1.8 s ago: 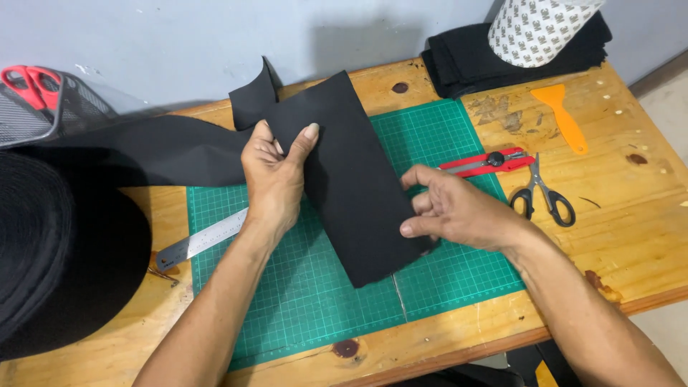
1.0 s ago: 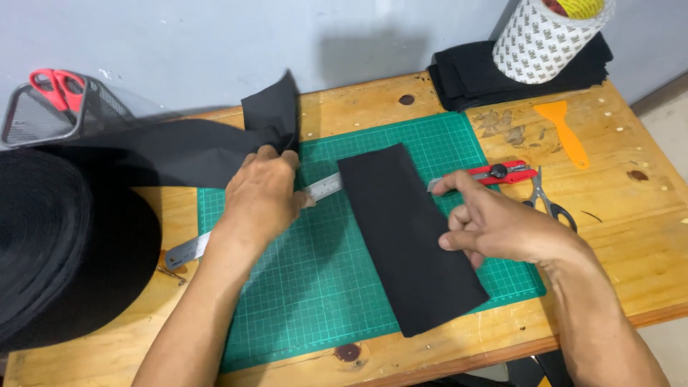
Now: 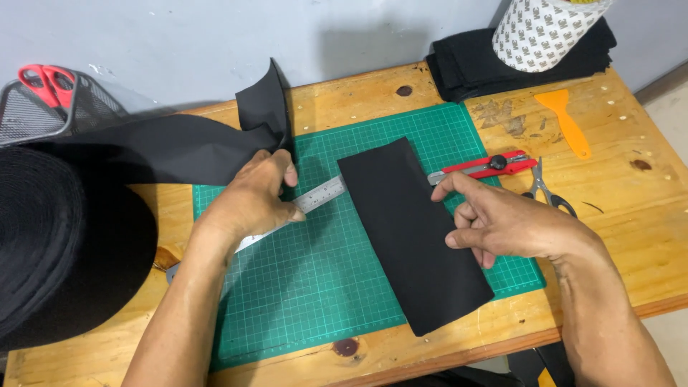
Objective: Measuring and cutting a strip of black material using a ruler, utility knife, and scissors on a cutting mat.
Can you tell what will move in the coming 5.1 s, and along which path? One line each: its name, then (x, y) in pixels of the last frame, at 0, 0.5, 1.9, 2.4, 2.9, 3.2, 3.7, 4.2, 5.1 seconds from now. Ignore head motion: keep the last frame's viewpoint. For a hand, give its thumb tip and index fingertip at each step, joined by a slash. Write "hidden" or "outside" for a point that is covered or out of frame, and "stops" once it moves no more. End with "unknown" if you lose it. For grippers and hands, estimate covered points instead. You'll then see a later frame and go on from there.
folded black fabric piece: (414, 234) (407, 228) (380, 219) stops
steel ruler: (273, 220) (261, 180) (384, 217) (382, 217) (392, 217) (393, 213) stops
left hand: (297, 218)/(291, 190) (271, 165)/(265, 151) (403, 220)/(367, 154) (393, 220)/(371, 149) (401, 227)/(370, 151) stops
right hand: (445, 239)/(435, 211) (438, 225)/(439, 215) (409, 238)/(398, 201) (414, 264)/(400, 212) (422, 339)/(413, 241) (416, 321)/(415, 254) (425, 322)/(423, 260) (425, 317)/(420, 267) (380, 133)/(369, 123)

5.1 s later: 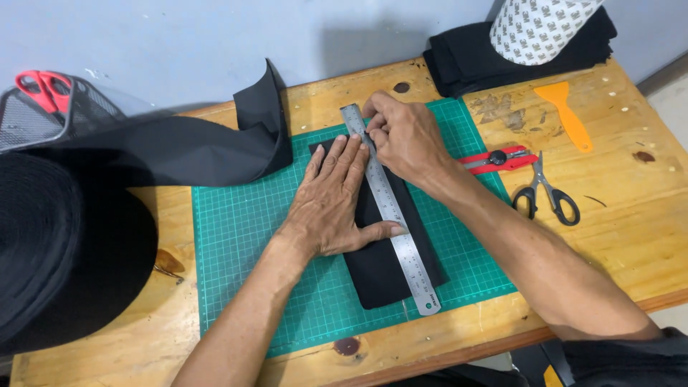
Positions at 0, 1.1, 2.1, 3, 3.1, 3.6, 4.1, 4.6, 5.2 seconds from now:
left hand: (401, 229)/(367, 146) (415, 260)/(378, 160) (416, 264)/(381, 172) (412, 263)/(381, 173) (412, 263)/(380, 175) (413, 263)/(376, 175) (413, 262)/(374, 172) (412, 262)/(373, 166) (414, 262)/(374, 164)
right hand: (378, 130)/(367, 120) (446, 284)/(432, 266) (428, 266)/(424, 257) (440, 293)/(442, 284) (448, 299)/(437, 283) (427, 258)/(432, 262) (401, 154)/(404, 145) (378, 122)/(371, 117) (374, 133)/(373, 122)

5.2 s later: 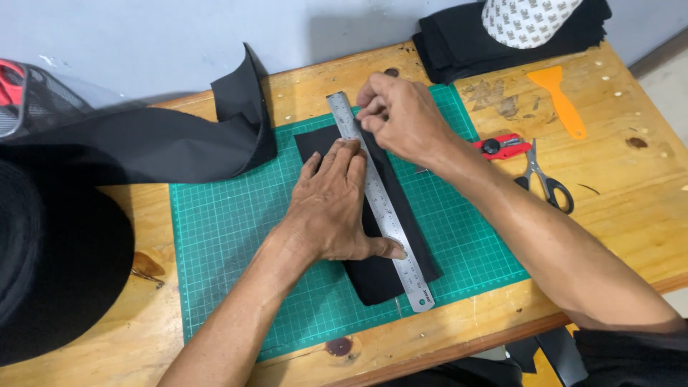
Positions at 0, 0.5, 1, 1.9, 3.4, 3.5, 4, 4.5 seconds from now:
left hand: (405, 257)/(361, 155) (405, 256)/(361, 159) (405, 255)/(364, 149) (394, 233)/(365, 150) (390, 221)/(365, 156) (389, 221)/(364, 155) (399, 243)/(363, 156) (399, 245)/(365, 157)
right hand: (361, 122)/(360, 110) (362, 119)/(367, 109) (363, 119)/(362, 110) (364, 118)/(362, 109) (358, 117)/(355, 107) (358, 117)/(355, 107) (420, 254)/(399, 238) (430, 272)/(424, 269)

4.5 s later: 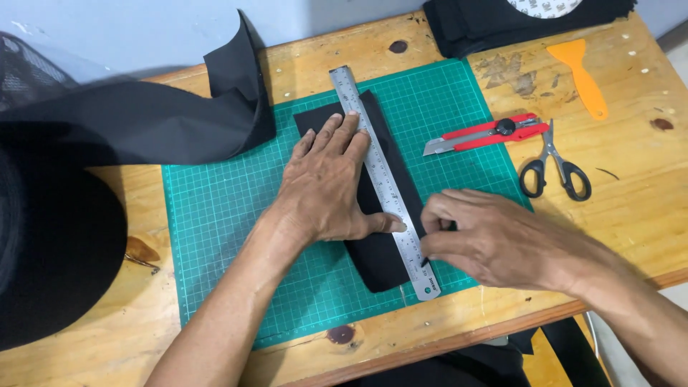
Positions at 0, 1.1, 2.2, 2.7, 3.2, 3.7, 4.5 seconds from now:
red utility knife: (487, 133) (487, 133) (485, 137) (436, 132) (410, 133) (409, 135) (402, 139)
left hand: (403, 231)/(368, 137) (401, 230)/(366, 138) (402, 232)/(367, 140) (404, 231)/(367, 139) (402, 231)/(366, 142) (402, 232)/(367, 142) (395, 213)/(366, 146)
right hand: (435, 260)/(429, 257) (421, 220)/(409, 216) (497, 155)/(477, 124) (426, 142)/(419, 104) (401, 140)/(391, 96) (400, 138)/(391, 97) (391, 138)/(380, 101)

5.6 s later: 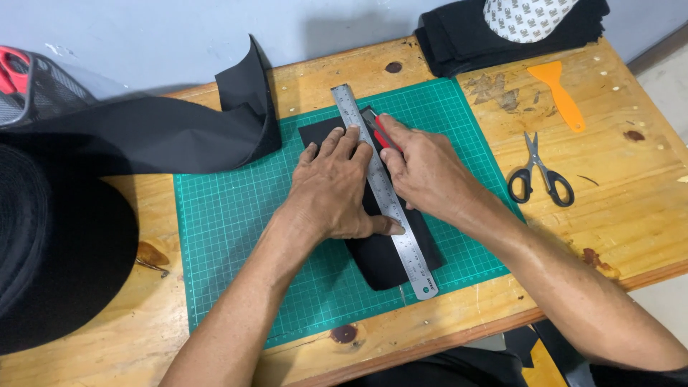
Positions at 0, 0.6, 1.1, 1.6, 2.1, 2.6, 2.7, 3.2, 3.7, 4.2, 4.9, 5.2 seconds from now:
red utility knife: (390, 147) (393, 144) (391, 146) (384, 150) (385, 153) (389, 162) (391, 165) (399, 188) (407, 204) (424, 236) (440, 275) (450, 299)
left hand: (396, 232)/(366, 156) (396, 232)/(365, 156) (397, 234)/(365, 155) (396, 233)/(366, 159) (395, 231)/(367, 156) (395, 231)/(367, 152) (395, 232)/(367, 151) (394, 230)/(370, 154) (382, 224)/(372, 154) (405, 235)/(375, 149) (406, 235)/(373, 157) (400, 233)/(373, 158)
right hand: (385, 150)/(376, 118) (387, 145)/(385, 112) (383, 149)/(378, 115) (377, 155)/(369, 117) (382, 166)/(371, 123) (388, 171)/(378, 131) (391, 173)/(380, 132) (395, 195)/(385, 152) (399, 216)/(389, 166) (409, 248)/(403, 190) (427, 291)/(417, 230) (436, 310)/(424, 248)

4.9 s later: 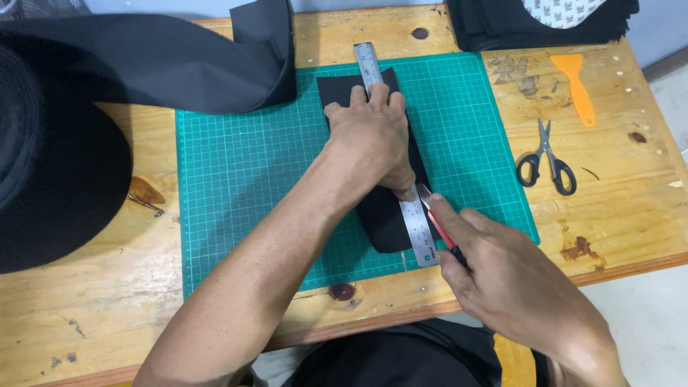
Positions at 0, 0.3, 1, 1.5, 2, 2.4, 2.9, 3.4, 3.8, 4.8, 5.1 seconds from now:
red utility knife: (449, 241) (455, 265) (464, 290) (497, 259) (423, 107) (421, 114) (419, 114) (408, 117) (410, 123) (438, 208) (451, 242)
left hand: (415, 203)/(391, 120) (409, 199)/(391, 121) (413, 204)/(391, 121) (414, 206)/(392, 115) (379, 158)/(393, 118) (383, 156)/(395, 117) (388, 183)/(392, 118) (402, 191)/(388, 117) (403, 194)/(386, 114) (409, 201)/(390, 112) (414, 204)/(390, 115)
right hand: (435, 254)/(430, 196) (441, 274)/(434, 215) (453, 307)/(445, 239) (487, 280)/(485, 202) (422, 124)/(416, 77) (411, 128)/(400, 83) (411, 120)/(406, 78) (404, 128)/(391, 80) (407, 133)/(394, 87) (433, 224)/(422, 169) (439, 256)/(429, 197)

